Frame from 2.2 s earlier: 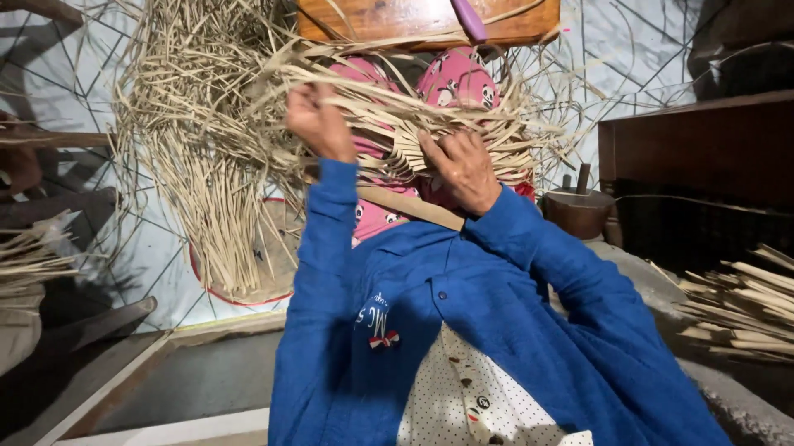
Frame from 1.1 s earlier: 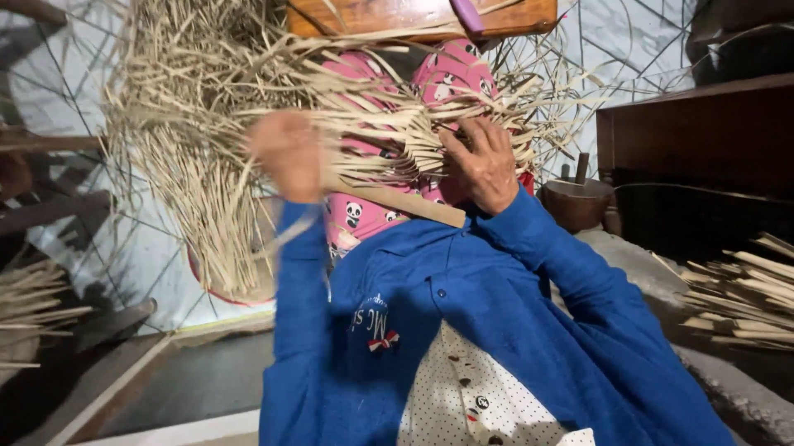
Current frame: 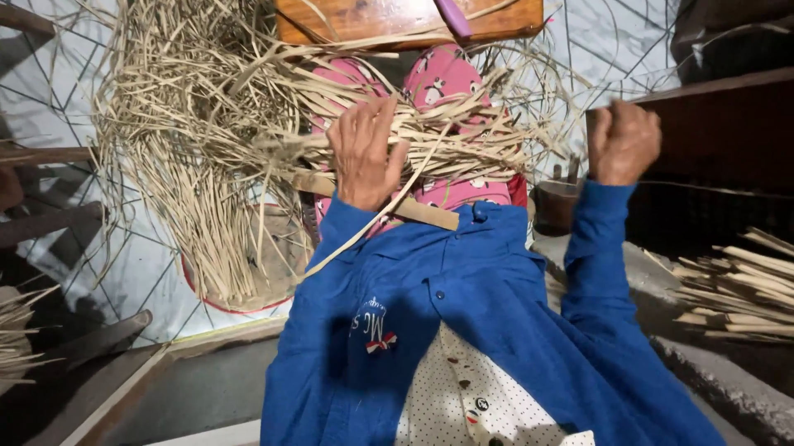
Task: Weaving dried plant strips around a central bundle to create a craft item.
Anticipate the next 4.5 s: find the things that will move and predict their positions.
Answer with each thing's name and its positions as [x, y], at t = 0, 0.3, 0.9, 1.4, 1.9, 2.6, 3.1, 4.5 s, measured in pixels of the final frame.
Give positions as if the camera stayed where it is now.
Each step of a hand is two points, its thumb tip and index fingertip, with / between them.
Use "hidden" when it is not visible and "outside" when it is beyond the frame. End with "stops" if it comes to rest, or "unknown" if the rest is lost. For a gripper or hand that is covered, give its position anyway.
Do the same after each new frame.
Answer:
partly woven bundle of dried strips: [416, 139] [410, 135] [403, 152] [414, 159] [402, 168] [400, 163] [410, 157] [386, 143]
flat wooden stick: [385, 202] [385, 202] [385, 202] [394, 211] [412, 225] outside [418, 16] [408, 67]
long loose dried plant strips: [391, 40] [391, 40] [391, 40] [391, 40] [391, 40] [391, 40] [391, 40] [310, 58]
left hand: [403, 145]/[396, 99] [378, 205]/[396, 156] [389, 144]/[386, 141] [404, 158]/[388, 159] [385, 174]/[381, 176] [406, 178]/[404, 187] [409, 181]/[407, 183] [301, 124]/[286, 93]
right hand: [601, 114]/[608, 107] [502, 102]/[503, 89] [416, 181]/[428, 150] [411, 218]/[405, 201] [477, 240]/[455, 216] [483, 68]/[480, 65] [468, 38]/[483, 32] [470, 64]/[470, 53]

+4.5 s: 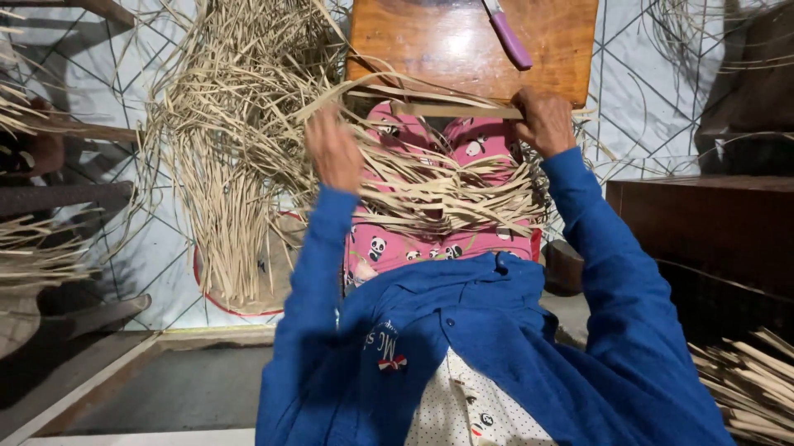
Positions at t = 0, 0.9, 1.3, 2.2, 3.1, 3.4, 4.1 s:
flat wooden stick: [465, 110] [490, 136] [525, 120] [757, 113] [740, 136] [581, 98] hidden
long loose dried plant strips: [366, 82] [356, 48] [379, 45] [467, 39] [508, 105] [515, 114] [501, 130]
left hand: [346, 140]/[339, 110] [328, 63]/[306, 19] [360, 67]/[355, 56] [416, 81]/[416, 95] [480, 128]/[471, 130] [500, 155]/[506, 141] [504, 145]/[502, 147]
right hand: [517, 116]/[519, 107] [530, 124]/[534, 124] [564, 116]/[568, 116] [648, 112]/[617, 127] [582, 130]/[560, 116] [532, 117]/[537, 137] unknown

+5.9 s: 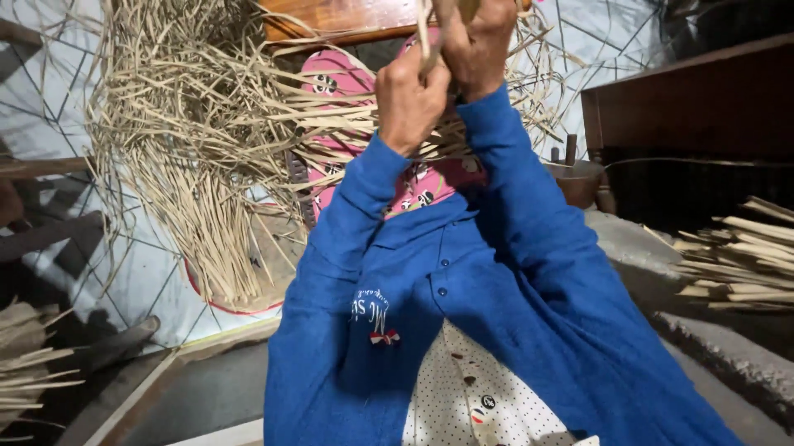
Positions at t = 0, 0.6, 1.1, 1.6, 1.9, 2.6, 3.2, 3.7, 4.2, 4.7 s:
flat wooden stick: [462, 7] hidden hidden outside outside outside outside outside outside outside
long loose dried plant strips: [426, 37] [389, 73] [281, 55] [370, 31] [439, 27] outside outside [406, 6] [394, 26] [337, 79]
left hand: [437, 66]/[435, 56] [410, 113]/[417, 130] [283, 104]/[301, 120] [352, 24]/[367, 33] [434, 48]/[428, 23] [392, 58]/[393, 62] [412, 65]/[409, 73] [416, 54]/[407, 72] [406, 93]/[414, 107] [302, 101]/[315, 116]

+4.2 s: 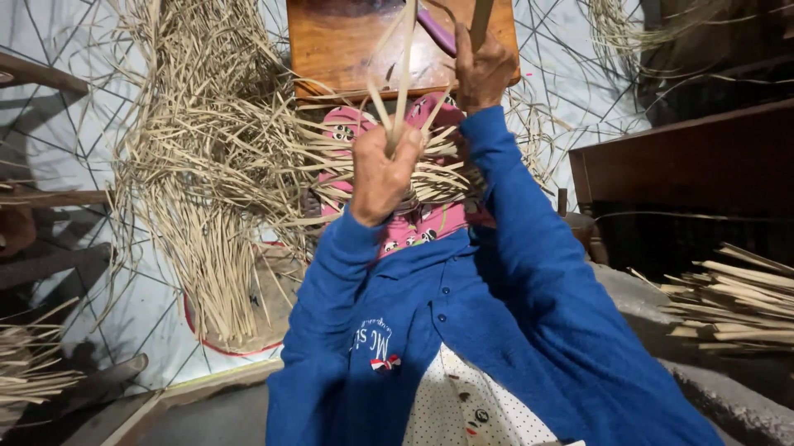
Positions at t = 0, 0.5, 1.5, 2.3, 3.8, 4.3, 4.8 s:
flat wooden stick: [481, 19] [504, 15] [433, 17] [456, 39] [465, 65] [492, 80] [520, 79]
long loose dried plant strips: [404, 87] [352, 126] [421, 56] [383, 104] [409, 75] [413, 95] [437, 98]
left hand: [414, 137]/[420, 150] [327, 140]/[336, 152] [430, 108]/[425, 105] [412, 146]/[423, 155] [430, 101]/[424, 84] [439, 110]/[445, 108] [459, 131]/[459, 135]
right hand: [463, 26]/[470, 55] [489, 35]/[498, 46] [436, 60]/[452, 72] [441, 46]/[449, 54] [437, 60]/[452, 70] [452, 105]/[447, 103] [471, 110]/[469, 106]

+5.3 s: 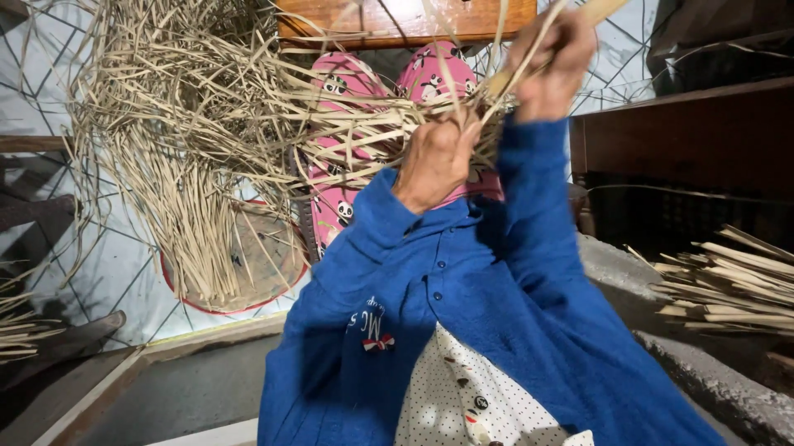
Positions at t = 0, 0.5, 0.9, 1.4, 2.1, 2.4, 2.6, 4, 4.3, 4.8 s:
flat wooden stick: [589, 15] [485, 20] [479, 1] outside outside outside outside outside outside outside
long loose dried plant strips: [490, 105] [436, 57] [426, 53] [401, 62] [320, 164] [272, 92] [417, 17] [301, 117] [401, 18] [429, 61]
left hand: [471, 123]/[472, 124] [440, 104]/[439, 102] [438, 92]/[435, 91] [428, 112]/[438, 121] [297, 177]/[309, 189] [229, 83]/[219, 46] [436, 76]/[430, 51] [343, 137]/[359, 142] [412, 65]/[416, 45] [451, 97]/[455, 113]
right hand: [568, 21]/[557, 34] [451, 64]/[457, 92] [441, 36]/[438, 53] outside/[465, 17] outside/[531, 20] outside/[531, 14] [470, 10]/[473, 25] outside/[522, 21] outside/[486, 24] [464, 12]/[462, 5]

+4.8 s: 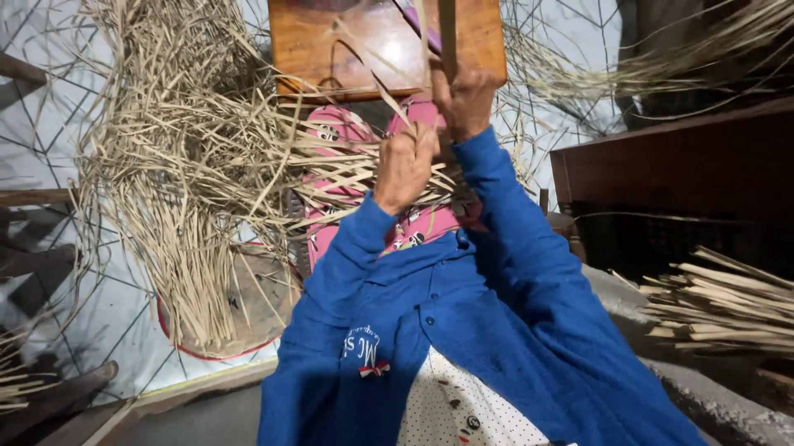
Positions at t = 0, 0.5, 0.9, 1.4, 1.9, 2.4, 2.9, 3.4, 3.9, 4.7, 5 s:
flat wooden stick: [448, 37] [546, 13] [433, 58] [676, 70] [555, 56] [450, 60] [442, 23] [460, 24] [509, 33] [485, 6] [460, 12]
long loose dried plant strips: [409, 105] [432, 125] [404, 108] [447, 99] [434, 74] [404, 100] [412, 104] [431, 119] [385, 174] [427, 35] [400, 77]
left hand: [430, 136]/[435, 149] [434, 182]/[441, 201] [423, 156]/[414, 156] [358, 136]/[371, 137] [390, 123]/[394, 128] [419, 146]/[409, 132] [410, 130]/[400, 139] [424, 143]/[422, 156] [338, 225]/[342, 245] [436, 95]/[427, 93] [423, 107]/[412, 132]
right hand: [438, 64]/[436, 58] [527, 29]/[524, 32] [420, 115]/[436, 139] [769, 15]/[734, 2] [490, 110]/[493, 103] [412, 93]/[436, 125] [416, 70]/[424, 96] [438, 34]/[437, 60] [495, 28]/[497, 50] [450, 56]/[448, 50] [430, 41]/[436, 55]

